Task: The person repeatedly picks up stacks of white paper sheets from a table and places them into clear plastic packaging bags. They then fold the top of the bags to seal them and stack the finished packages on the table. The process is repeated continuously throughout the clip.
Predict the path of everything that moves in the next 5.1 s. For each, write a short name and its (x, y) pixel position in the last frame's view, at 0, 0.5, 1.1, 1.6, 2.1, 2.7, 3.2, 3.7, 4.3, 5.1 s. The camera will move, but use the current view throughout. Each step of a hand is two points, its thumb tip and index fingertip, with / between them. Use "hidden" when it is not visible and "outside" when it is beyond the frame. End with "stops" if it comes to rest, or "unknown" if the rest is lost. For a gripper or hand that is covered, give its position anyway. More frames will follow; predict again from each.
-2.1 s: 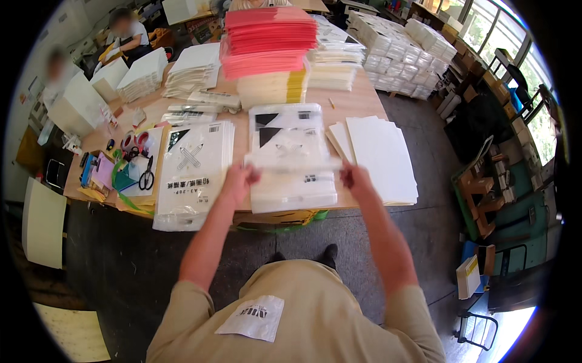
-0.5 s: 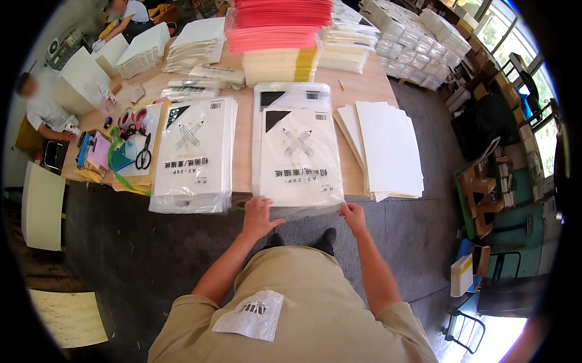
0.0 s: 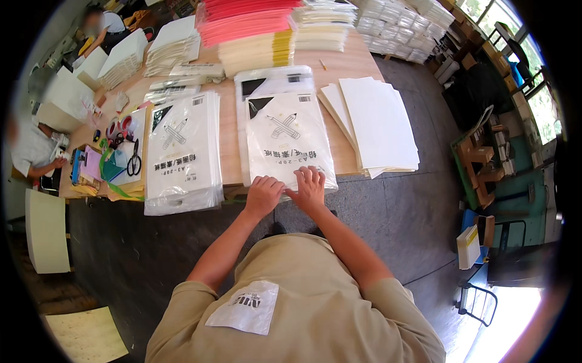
filled pack of drawing paper: (289, 143) (292, 149) (291, 150) (290, 155) (286, 161) (272, 138) (175, 155) (184, 154) (177, 151) (177, 151)
clear printed plastic bag: (275, 82) (275, 82) (275, 82) (275, 82) (275, 82) (275, 82) (275, 82) (275, 82) (275, 82) (281, 107)
left hand: (282, 189)/(280, 188) (283, 203)/(282, 200) (263, 211)/(267, 203) (264, 220)/(264, 211) (257, 236)/(250, 227) (244, 191)/(233, 185) (154, 190)/(149, 187) (156, 193)/(148, 188) (281, 188)/(280, 180) (285, 161)/(281, 158)
right hand: (292, 187)/(298, 173) (342, 199)/(342, 187) (334, 188)/(334, 191) (338, 193)/(336, 197) (337, 194)/(334, 198) (320, 174)/(314, 169) (209, 176)/(213, 179) (263, 189)/(265, 191) (362, 217)/(360, 220) (293, 164)/(288, 170)

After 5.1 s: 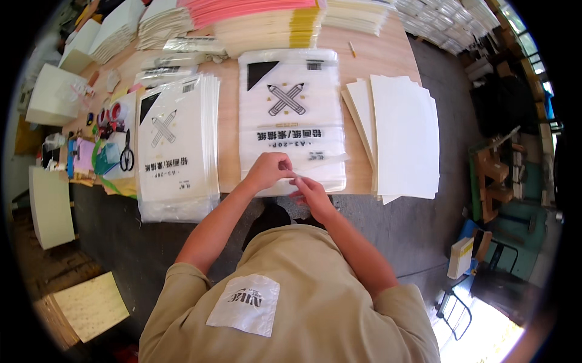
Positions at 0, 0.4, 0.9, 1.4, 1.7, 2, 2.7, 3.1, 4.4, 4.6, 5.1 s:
clear printed plastic bag: (291, 123) (283, 121) (288, 128) (289, 153) (306, 148) (325, 148) (332, 146) (305, 132) (309, 137) (304, 141) (292, 125)
left hand: (290, 175)/(286, 171) (279, 146)/(272, 146) (293, 167)/(292, 163) (327, 203)/(328, 200) (326, 195)/(326, 192) (349, 222)/(349, 218) (353, 258)/(354, 253) (346, 252)/(355, 245) (255, 105)/(273, 106) (257, 101)/(272, 104) (245, 91)/(260, 89)
right hand: (299, 181)/(292, 183) (305, 187)/(300, 191) (314, 215)/(317, 214) (296, 171)/(297, 154) (309, 154)/(311, 139) (316, 144)/(320, 128) (322, 155)/(331, 129) (273, 96)/(285, 68) (306, 109)/(323, 86) (301, 135)/(310, 115) (293, 141)/(309, 112)

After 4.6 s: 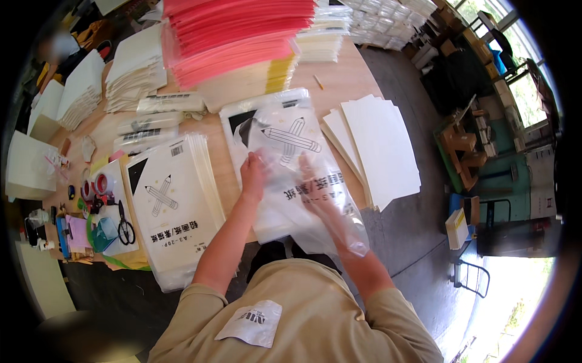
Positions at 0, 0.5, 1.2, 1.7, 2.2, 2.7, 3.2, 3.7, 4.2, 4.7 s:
clear printed plastic bag: (305, 180) (290, 168) (280, 171) (275, 174) (286, 173) stops
batch of white paper sheets: (384, 151) (384, 151) (384, 151) (384, 151) (384, 151) (383, 152) (380, 150) (382, 178) (394, 172) (398, 172)
left hand: (251, 152)/(263, 151) (241, 145)/(252, 139) (229, 147)/(239, 148) (223, 155)/(223, 160) (356, 211)/(354, 210) (360, 200)/(360, 203) (368, 180)/(362, 175) (368, 212)/(362, 198) (393, 220)/(391, 198) (406, 223)/(403, 199)
right hand: (301, 175)/(304, 155) (302, 183)/(309, 155) (310, 216)/(314, 194) (346, 245)/(342, 237) (409, 196)/(408, 189) (390, 204)/(386, 196) (395, 199)/(393, 193) (417, 186)/(405, 191) (409, 193)/(402, 194) (401, 192)/(397, 189)

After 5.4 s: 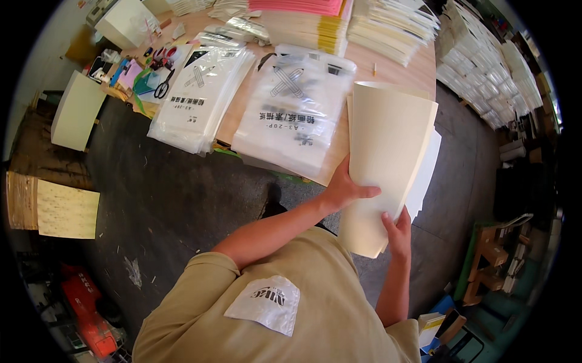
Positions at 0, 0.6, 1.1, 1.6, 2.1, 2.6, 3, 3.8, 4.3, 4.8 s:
clear printed plastic bag: (291, 109) (291, 109) (290, 113) (290, 116) (285, 118) (289, 118) (298, 141) (282, 114) (276, 122) (272, 132)
batch of white paper sheets: (387, 165) (381, 204) (362, 234) (351, 246) (308, 219) (301, 217) (317, 175) (321, 127) (286, 120) (276, 131)
left hand: (379, 190)/(374, 153) (273, 174)/(277, 165) (277, 174)/(283, 164) (281, 169)/(279, 165) (295, 156)/(292, 155) (303, 174)/(309, 169) (305, 227)/(322, 222) (282, 215)/(294, 213) (272, 173)/(280, 168) (272, 182)/(272, 180)
right hand: (384, 210)/(387, 197) (366, 241)/(369, 237) (341, 264)/(346, 261) (330, 271)/(334, 269) (300, 259)/(309, 257) (291, 251)/(299, 252) (301, 218)/(306, 224) (313, 153)/(317, 152) (299, 143)/(323, 131) (294, 201)/(292, 206)

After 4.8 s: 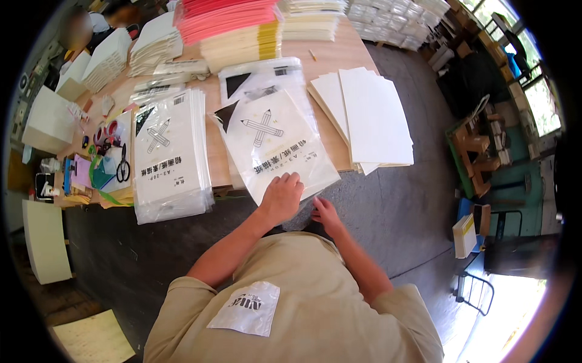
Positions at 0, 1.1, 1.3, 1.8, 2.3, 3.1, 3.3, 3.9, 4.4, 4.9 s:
clear printed plastic bag: (276, 148) (286, 158) (288, 160) (290, 158) (177, 145) (166, 158) stops
batch of white paper sheets: (276, 146) (284, 155) (284, 155) (286, 152) (174, 136) (165, 152) stops
clear printed plastic bag: (262, 76) (262, 76) (262, 76) (262, 76) (262, 76) (262, 76) (262, 76) (274, 115) (270, 114) (264, 113)
left hand: (300, 191)/(299, 190) (317, 197)/(312, 197) (315, 227)/(314, 216) (280, 192)/(279, 183) (155, 183)/(150, 166) (154, 176)/(143, 166) (256, 187)/(253, 174) (269, 172)/(265, 174) (271, 151)/(269, 153) (275, 149)/(272, 149)
right hand: (315, 200)/(314, 205) (327, 190)/(321, 191) (328, 208)/(325, 207) (328, 216)/(326, 211) (340, 215)/(335, 212) (355, 230)/(351, 229) (358, 216)/(355, 215) (370, 201)/(365, 201) (292, 163)/(285, 168) (287, 156)/(286, 168)

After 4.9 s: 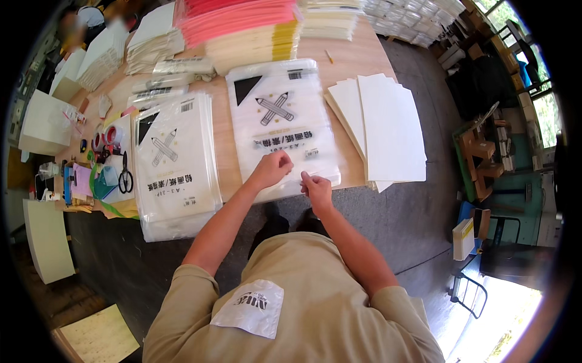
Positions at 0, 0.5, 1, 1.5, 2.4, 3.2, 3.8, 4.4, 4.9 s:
clear printed plastic bag: (282, 130) (281, 134) (285, 157) (296, 163) (291, 146) (309, 169) (286, 145) (277, 143) (287, 126)
left hand: (290, 165)/(288, 165) (285, 154)/(280, 140) (305, 172)/(298, 169) (348, 197)/(347, 194) (351, 232)/(355, 227) (355, 258)/(362, 251) (239, 130)/(252, 131) (227, 112)/(238, 115) (257, 154)/(239, 141)
right hand: (303, 173)/(301, 184) (318, 177)/(317, 186) (342, 211)/(343, 203) (298, 182)/(299, 157) (289, 143)/(298, 114) (285, 132)/(299, 102) (269, 110)/(270, 93) (309, 192)/(315, 168) (410, 189)/(409, 185)

